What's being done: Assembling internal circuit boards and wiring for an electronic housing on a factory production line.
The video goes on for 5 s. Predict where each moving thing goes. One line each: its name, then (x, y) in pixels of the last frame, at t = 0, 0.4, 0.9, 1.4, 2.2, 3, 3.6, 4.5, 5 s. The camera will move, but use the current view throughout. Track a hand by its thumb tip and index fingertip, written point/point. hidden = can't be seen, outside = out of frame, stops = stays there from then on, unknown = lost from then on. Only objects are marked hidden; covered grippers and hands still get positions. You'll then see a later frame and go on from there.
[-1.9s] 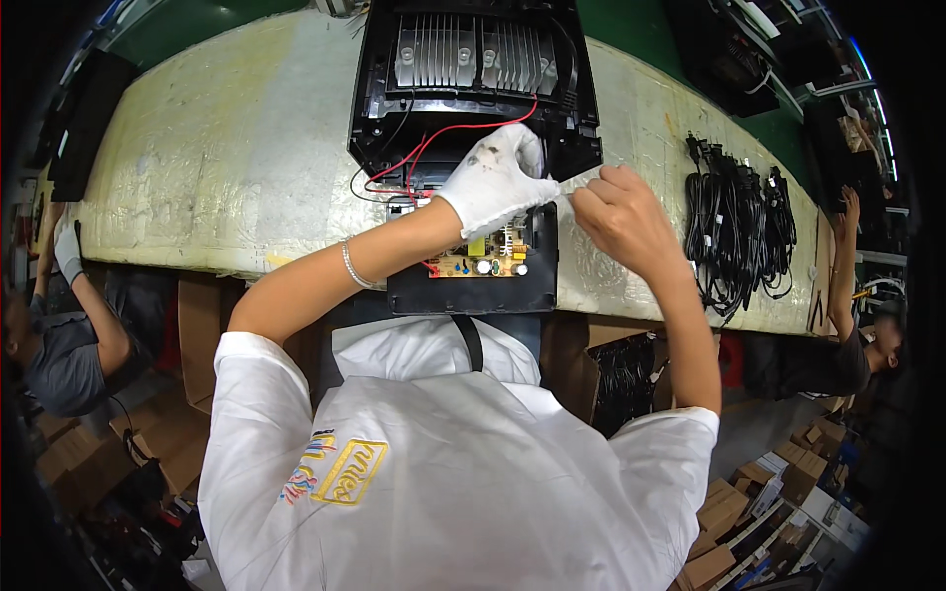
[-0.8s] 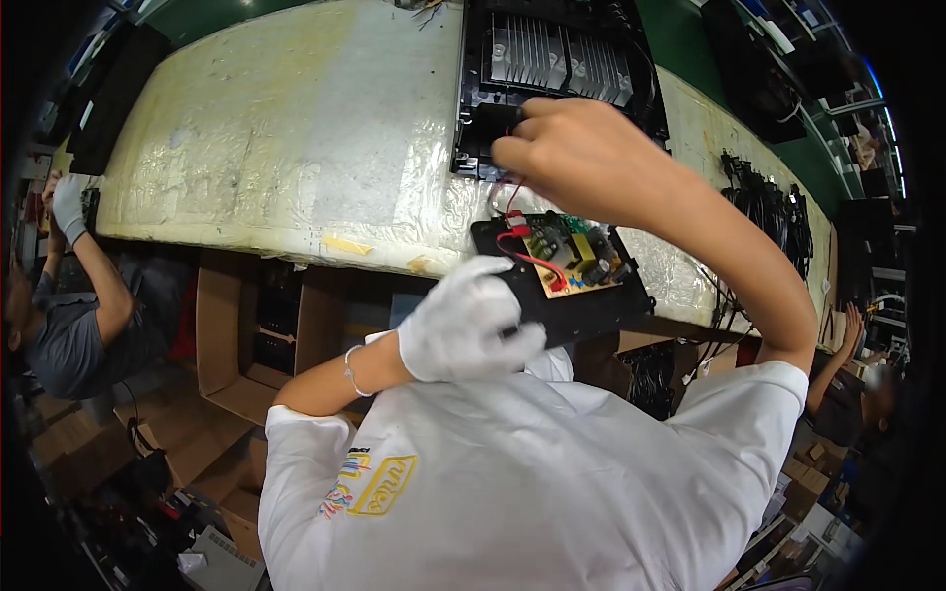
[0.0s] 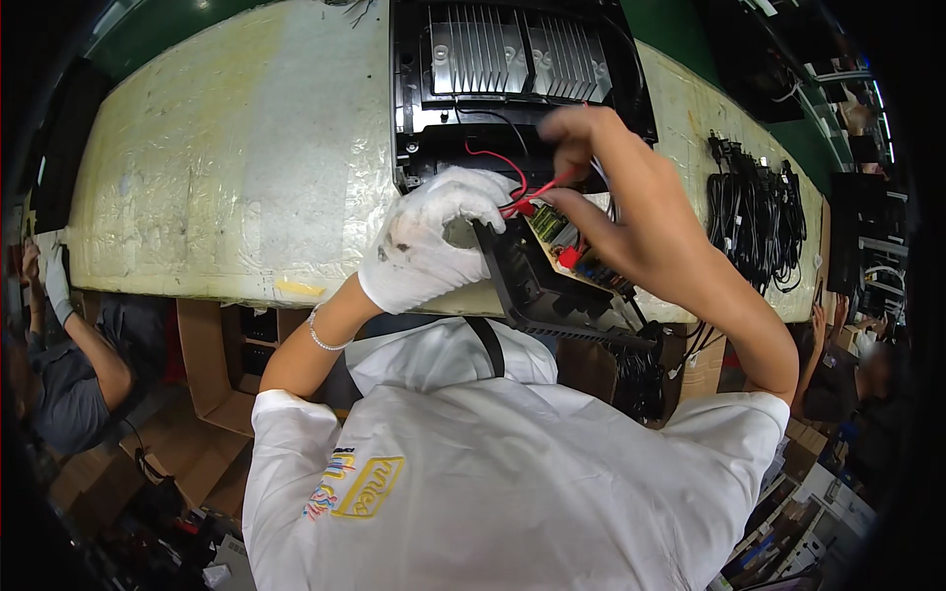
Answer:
black cover panel with circuit board: (562, 278) (570, 278) (573, 280) (568, 280) (568, 285) (567, 289) (566, 295) (565, 280) (573, 60)
left hand: (500, 262)/(496, 229) (505, 252)/(500, 219) (501, 257)/(500, 225) (498, 251)/(495, 215) (501, 265)/(492, 232) (498, 274)/(478, 253) (486, 280)/(483, 240) (487, 266)/(490, 239) outside
right hand: (564, 201)/(546, 163) (579, 232)/(554, 222) (553, 199)/(555, 182) (558, 225)/(533, 214) (547, 230)/(526, 224) (548, 235)/(523, 222) (535, 216)/(522, 200) (614, 312)/(668, 270) outside

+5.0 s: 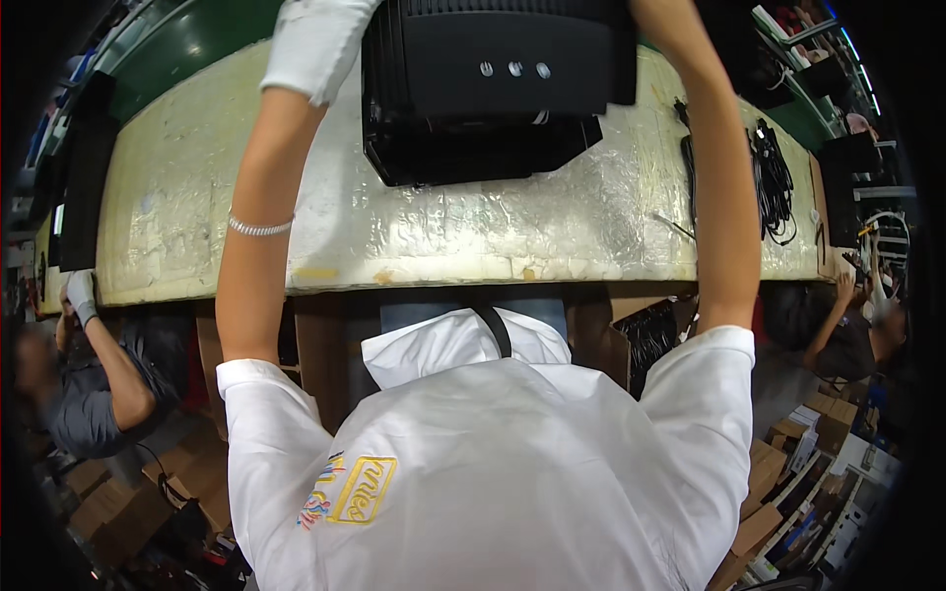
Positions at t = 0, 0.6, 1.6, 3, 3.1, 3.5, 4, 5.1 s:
black housing with metal heat sinks: (480, 133) (492, 72) outside stops
black cover panel with circuit board: (510, 52) outside outside stops
left hand: outside (467, 81)/(435, 11) (480, 51)/(461, 27) (423, 25)/(420, 20) (401, 14)/(398, 13) (339, 42)/(326, 50) (327, 50)/(324, 54) (306, 46)/(314, 46)
right hand: outside (567, 175)/(562, 124) (509, 40)/(516, 40) (471, 49)/(469, 42) stops

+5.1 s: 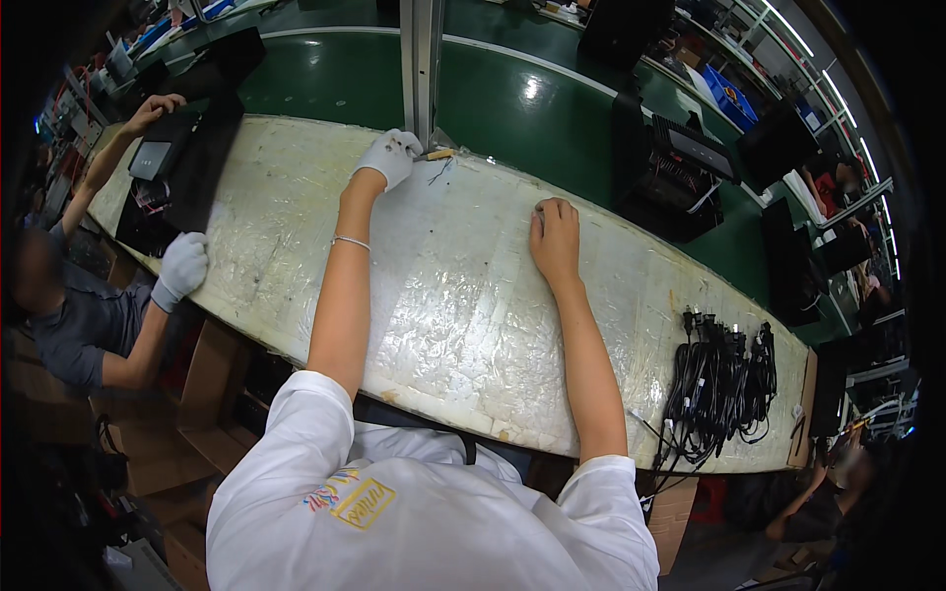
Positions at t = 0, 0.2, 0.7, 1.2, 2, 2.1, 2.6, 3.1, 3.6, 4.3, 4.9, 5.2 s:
black housing with metal heat sinks: (180, 177) (180, 177) (180, 177) (180, 177) (213, 224) (220, 232) (313, 335) (512, 308) (537, 263) (548, 285) stops
black cover panel with circuit board: (160, 151) (160, 151) (160, 151) (160, 151) (208, 172) (214, 180) (331, 276) (550, 335) (585, 251) (575, 271) (472, 417) (479, 422)
left hand: (406, 148)/(412, 151) (397, 136)/(399, 136) (410, 155)/(412, 157) (397, 105)/(395, 96) (274, 243)/(265, 248) (291, 263)/(281, 259) (259, 298)/(238, 267) (481, 285)/(470, 271) (418, 184)/(429, 178) (525, 246)/(507, 190) (414, 455)/(426, 410) (402, 427)/(404, 384)
right hand: (537, 216)/(539, 208) (534, 215)/(536, 207) (537, 216)/(538, 208) (533, 214)/(536, 205) (398, 277)/(416, 226) (388, 288)/(404, 231) (419, 360)/(403, 329) (529, 437)/(530, 411) (564, 349)/(569, 326) (626, 349)/(641, 308) (654, 410)/(671, 391) (719, 387)/(727, 395)

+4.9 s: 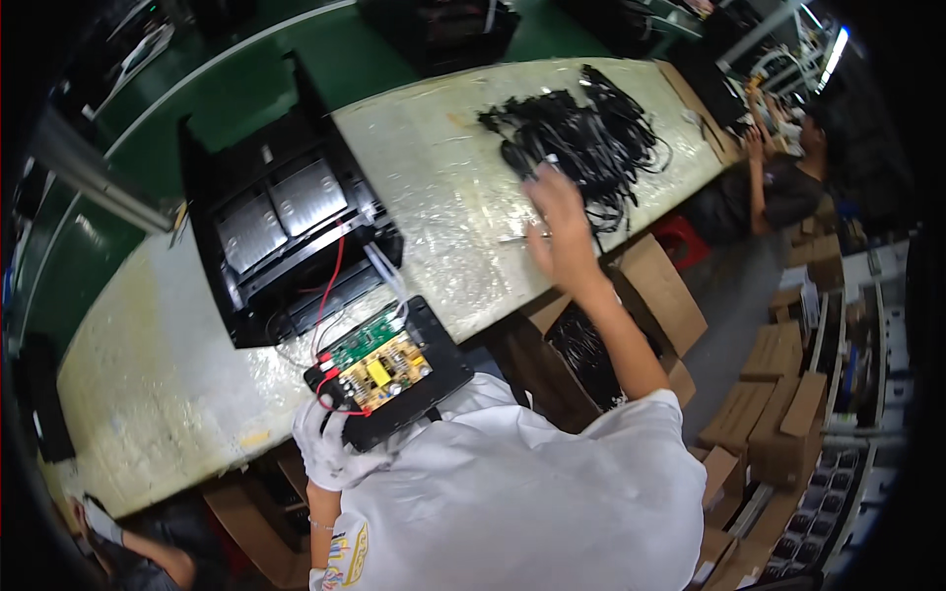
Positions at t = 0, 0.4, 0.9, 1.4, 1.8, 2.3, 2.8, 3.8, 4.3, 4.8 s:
bundled black power cord: hidden (587, 133) (606, 80) (543, 74) (409, 76) (306, 111) (336, 193) (390, 129) (343, 168) (263, 292)
left hand: (381, 443)/(344, 405) (331, 438)/(308, 403) (377, 331)/(371, 276) (518, 1)/(572, 42) (172, 41)/(222, 12) (100, 151)/(122, 95) (160, 117)/(202, 137) (306, 82)/(323, 120) (219, 135)/(299, 73) (330, 295)/(317, 276)
right hand: (529, 224)/(527, 195) (587, 152)/(602, 152) (637, 107)/(652, 107) (716, 143)/(676, 69) (427, 279)/(372, 315) (319, 328)/(296, 323) (412, 356)/(414, 346) (415, 321)/(419, 316) (420, 331)/(416, 323) (491, 172)/(483, 166)

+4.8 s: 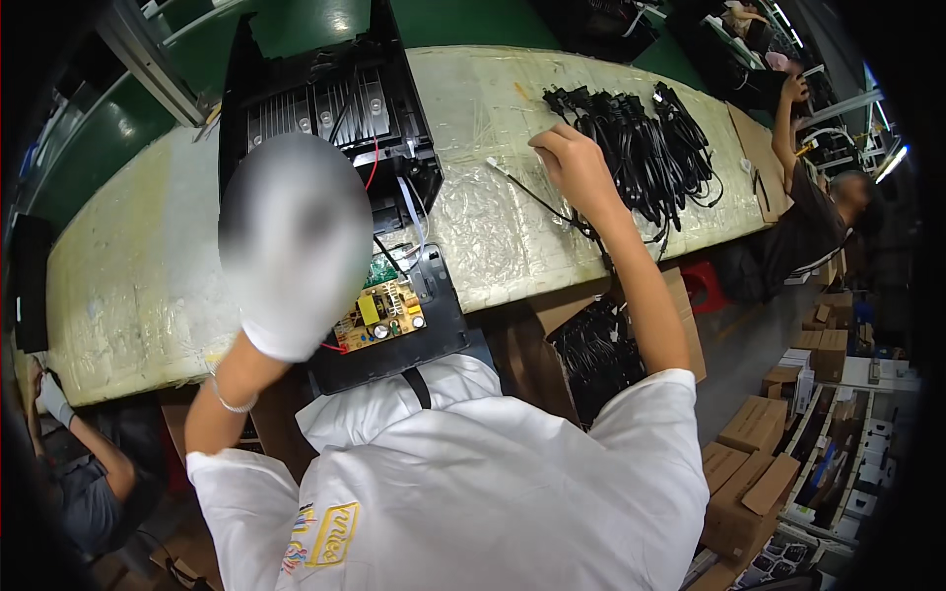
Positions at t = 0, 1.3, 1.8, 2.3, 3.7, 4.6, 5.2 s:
bundled black power cord: (273, 199) (380, 69) stops
left hand: (343, 215)/(336, 187) (410, 246)/(430, 234) (402, 244)/(427, 223) (416, 235)/(428, 215) (379, 226)/(378, 220) (385, 262)/(416, 225) (402, 247)/(420, 224)
right hand: (544, 149)/(537, 141) (567, 130)/(563, 125) (553, 139)/(554, 135) (443, 218)/(442, 215) (405, 250)/(392, 240) (441, 231)/(437, 220) (440, 227)/(438, 217)

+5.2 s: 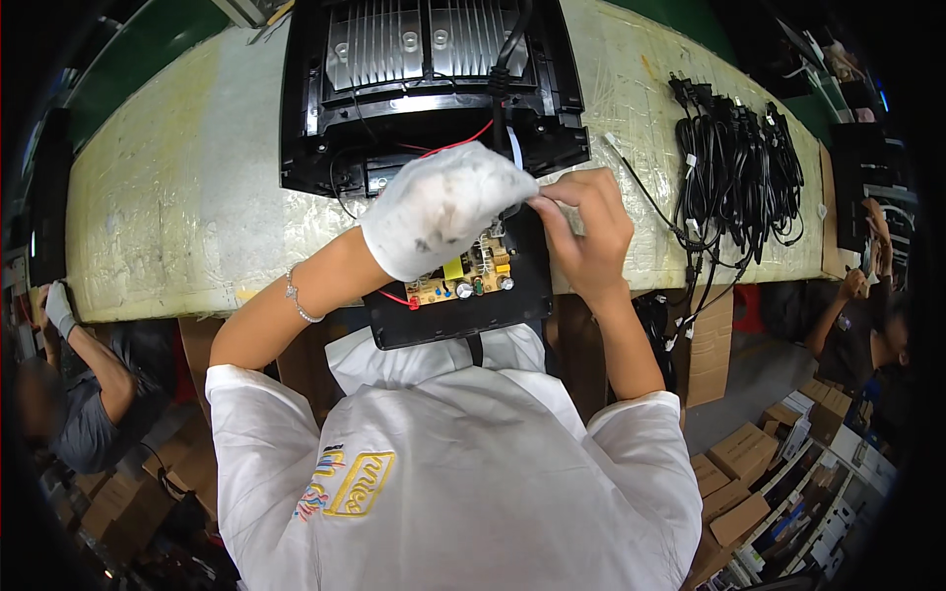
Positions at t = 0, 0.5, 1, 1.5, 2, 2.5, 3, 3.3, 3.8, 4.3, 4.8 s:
black cover panel with circuit board: (458, 281) (458, 281) (458, 281) (458, 281) (486, 282) (494, 300) (499, 280) (501, 270) (509, 277) (510, 277) (518, 271)
thin white cable tie: (537, 194) (538, 190) (561, 167) (548, 180) hidden hidden hidden hidden hidden hidden hidden
left hand: (499, 210)/(528, 190) (494, 191)/(506, 177) (537, 181)/(495, 153) (432, 366)/(440, 313) (422, 370)/(429, 355) (448, 322)/(401, 246) (428, 264)/(412, 226) (432, 255)/(415, 211) (438, 252)/(418, 215) (426, 238)/(417, 205) (429, 231)/(431, 204)
right hand: (543, 195)/(546, 185) (580, 196)/(579, 190) (553, 198)/(565, 200) (587, 207)/(598, 163) (420, 208)/(392, 205) (424, 250)/(422, 198) (454, 177)/(372, 119) (460, 204)/(437, 185) (496, 230)/(464, 213) (462, 203)/(436, 190) (493, 200)/(458, 187)

